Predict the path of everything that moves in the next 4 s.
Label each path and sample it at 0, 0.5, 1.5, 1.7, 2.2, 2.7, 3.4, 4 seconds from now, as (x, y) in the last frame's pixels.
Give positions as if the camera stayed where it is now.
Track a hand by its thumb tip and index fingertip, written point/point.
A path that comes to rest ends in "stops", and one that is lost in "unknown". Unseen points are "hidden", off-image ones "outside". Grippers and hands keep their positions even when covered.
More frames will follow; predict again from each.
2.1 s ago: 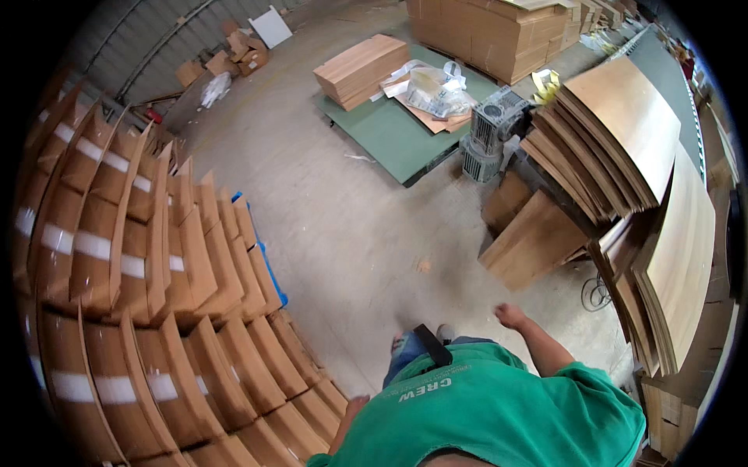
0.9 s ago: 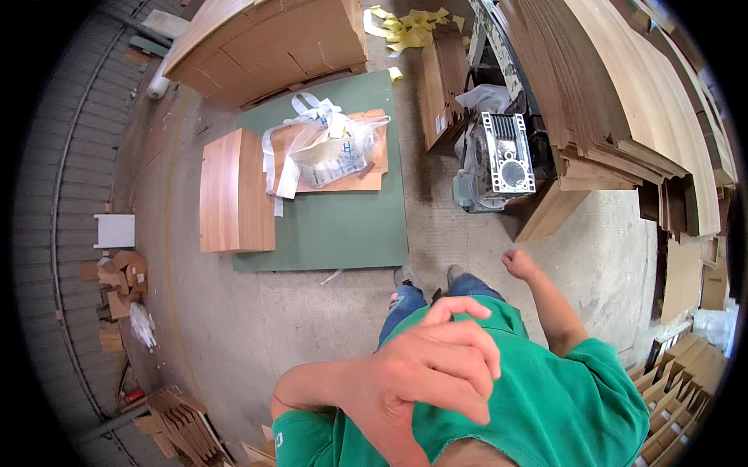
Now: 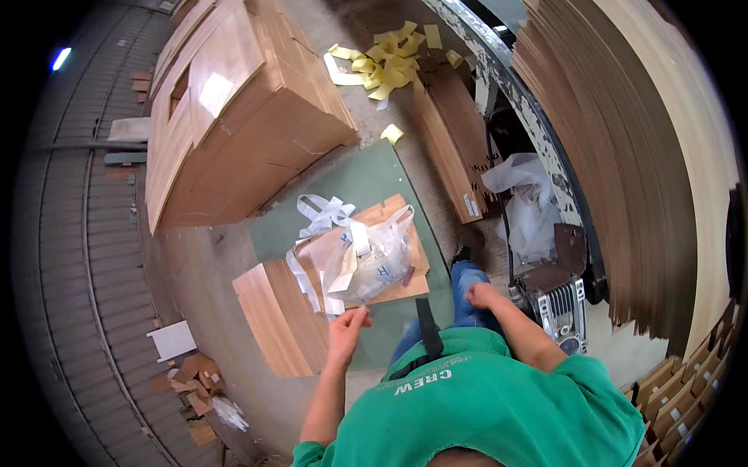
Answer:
left hand: (365, 313)/(368, 313) (358, 268)/(350, 272) (414, 76)/(415, 79) (421, 80)/(421, 83) (419, 79)/(419, 77) (413, 80)/(415, 78) stops
right hand: (466, 297)/(469, 292) (456, 276)/(462, 280) (500, 225)/(503, 229) (501, 236)/(505, 243) (499, 242)/(501, 247) (498, 246)/(501, 251) (496, 247)/(498, 251) (494, 245)/(494, 247)

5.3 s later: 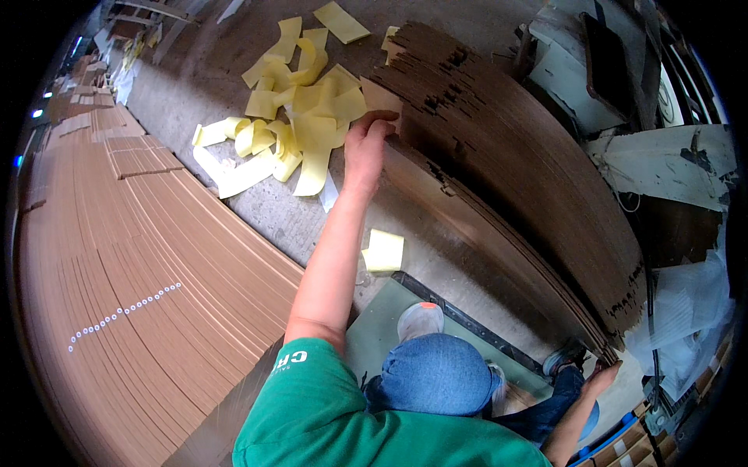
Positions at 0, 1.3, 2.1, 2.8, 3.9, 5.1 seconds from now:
bundle of thin wood-grain panels: (491, 229) (491, 231) (487, 233) (478, 227) (468, 238) (462, 250)
left hand: (388, 118)/(393, 116) (383, 116)/(382, 120) (391, 116)/(388, 112) (369, 115)/(372, 113) (371, 85)/(368, 87) (359, 94)/(360, 90)
right hand: (619, 361)/(614, 353) (618, 365)/(612, 357) (617, 366)/(611, 357) (540, 314)/(565, 291) (536, 320)/(553, 301) (531, 329)/(542, 313)

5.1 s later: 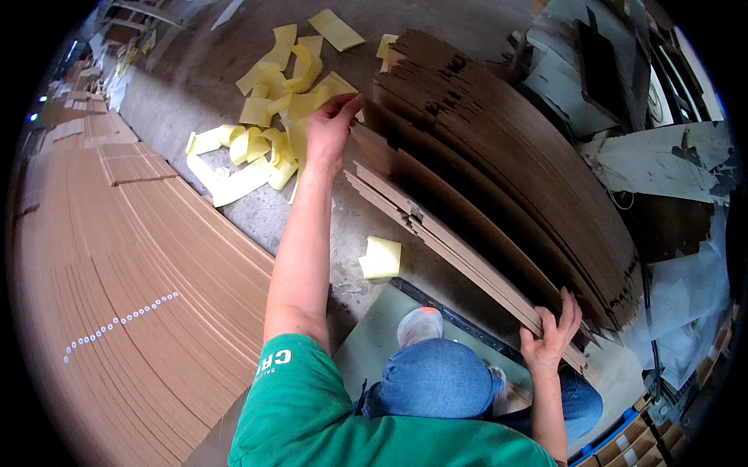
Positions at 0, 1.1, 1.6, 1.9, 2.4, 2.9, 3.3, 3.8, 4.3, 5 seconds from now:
bundle of thin wood-grain panels: (463, 253) (476, 240) (460, 258) (456, 262) (461, 256) (461, 256) (456, 263) (456, 257) (455, 257) (461, 248)
left hand: (359, 101)/(360, 96) (388, 118)/(360, 103) (388, 116)/(359, 101) (383, 110)/(363, 101) (377, 88)/(366, 91) (373, 94)/(366, 98) (355, 82)/(361, 99) (345, 75)/(362, 92) (376, 83)/(373, 91) (385, 109)/(372, 91)
right hand: (532, 328)/(542, 312) (526, 302)/(539, 284) (510, 322)/(524, 301) (506, 325)/(520, 305) (512, 322)/(521, 297) (514, 320)/(521, 295) (510, 326)/(517, 301) (513, 319)/(522, 297) (511, 319)/(521, 299) (516, 310)/(528, 291)

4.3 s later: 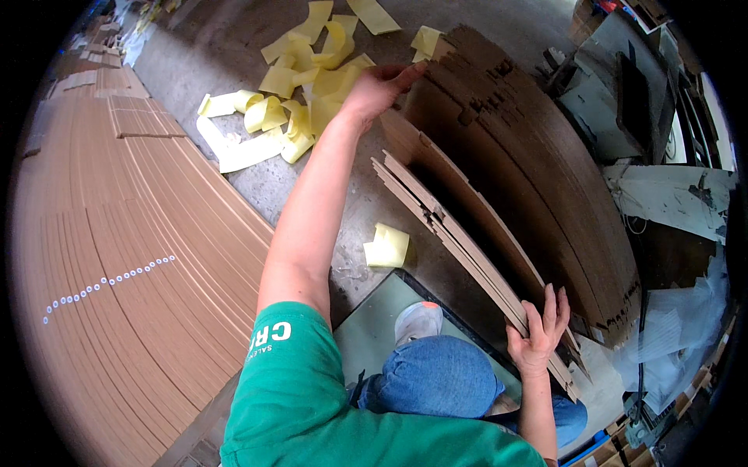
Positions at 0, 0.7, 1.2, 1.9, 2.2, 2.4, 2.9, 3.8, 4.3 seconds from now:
bundle of thin wood-grain panels: (475, 255) (481, 246) (476, 248) (480, 253) (478, 251) (478, 251) (485, 248) (489, 243) (491, 241)
left hand: (423, 69)/(413, 77) (428, 96)/(413, 77) (424, 93)/(413, 78) (415, 67)/(410, 76) (422, 72)/(409, 82) (424, 74)/(411, 80) (400, 85)/(403, 80) (425, 72)/(417, 73) (431, 75)/(416, 82)
right hand: (516, 324)/(529, 305) (522, 315)/(536, 298) (518, 318)/(531, 300) (517, 324)/(532, 301) (518, 323)/(538, 296) (516, 323)/(538, 297) (520, 318)/(540, 297) (521, 315)/(546, 287) (521, 315)/(546, 286)

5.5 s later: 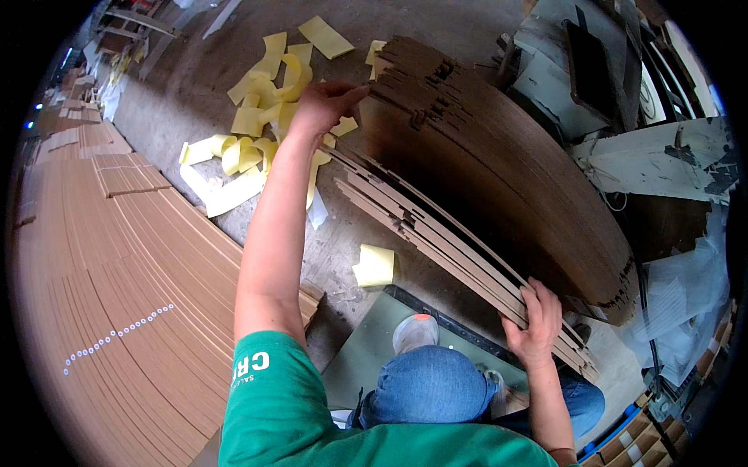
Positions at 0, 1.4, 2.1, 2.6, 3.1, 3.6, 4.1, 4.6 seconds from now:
bundle of thin wood-grain panels: (459, 246) (454, 251) (461, 243) (471, 251) (505, 310) (507, 296) (513, 294) (506, 286)
left hand: (367, 92)/(358, 93) (366, 86)/(360, 92) (344, 100)/(347, 98) (306, 115)/(329, 111) (279, 149)/(320, 137) (304, 118)/(324, 110) (284, 110)/(315, 112) (311, 133)/(336, 124)
right hand: (510, 317)/(526, 288) (509, 323)/(523, 293) (513, 315)/(528, 286) (511, 321)/(532, 291) (602, 386)/(596, 377) (605, 362)/(593, 344) (599, 350)/(588, 334) (588, 347)/(586, 331)

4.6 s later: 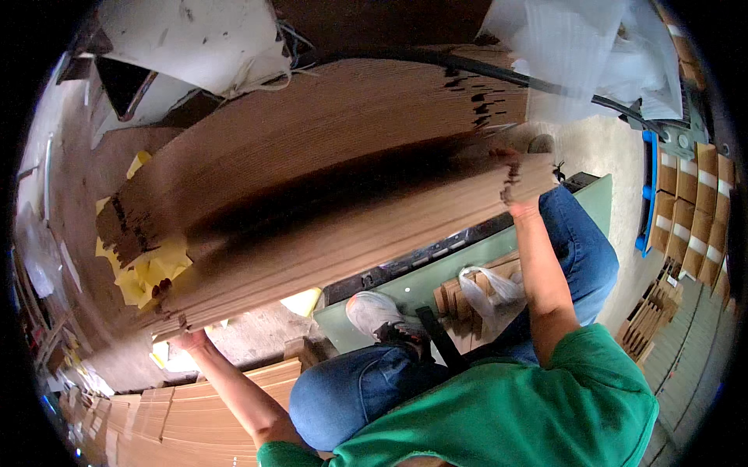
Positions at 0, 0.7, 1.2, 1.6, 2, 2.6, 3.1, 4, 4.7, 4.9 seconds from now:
bundle of thin wood-grain panels: (351, 239) (353, 232) (371, 244) (478, 276) (599, 336) hidden hidden hidden hidden hidden
left hand: (152, 314)/(154, 287) (156, 292)/(163, 270) (166, 338)/(172, 316) (167, 373)/(169, 347) (173, 419)/(179, 381) unknown
right hand: (532, 160)/(511, 149) (507, 154)/(493, 147) (546, 159)/(526, 148) (620, 169)/(616, 170) (678, 225)/(673, 223) unknown

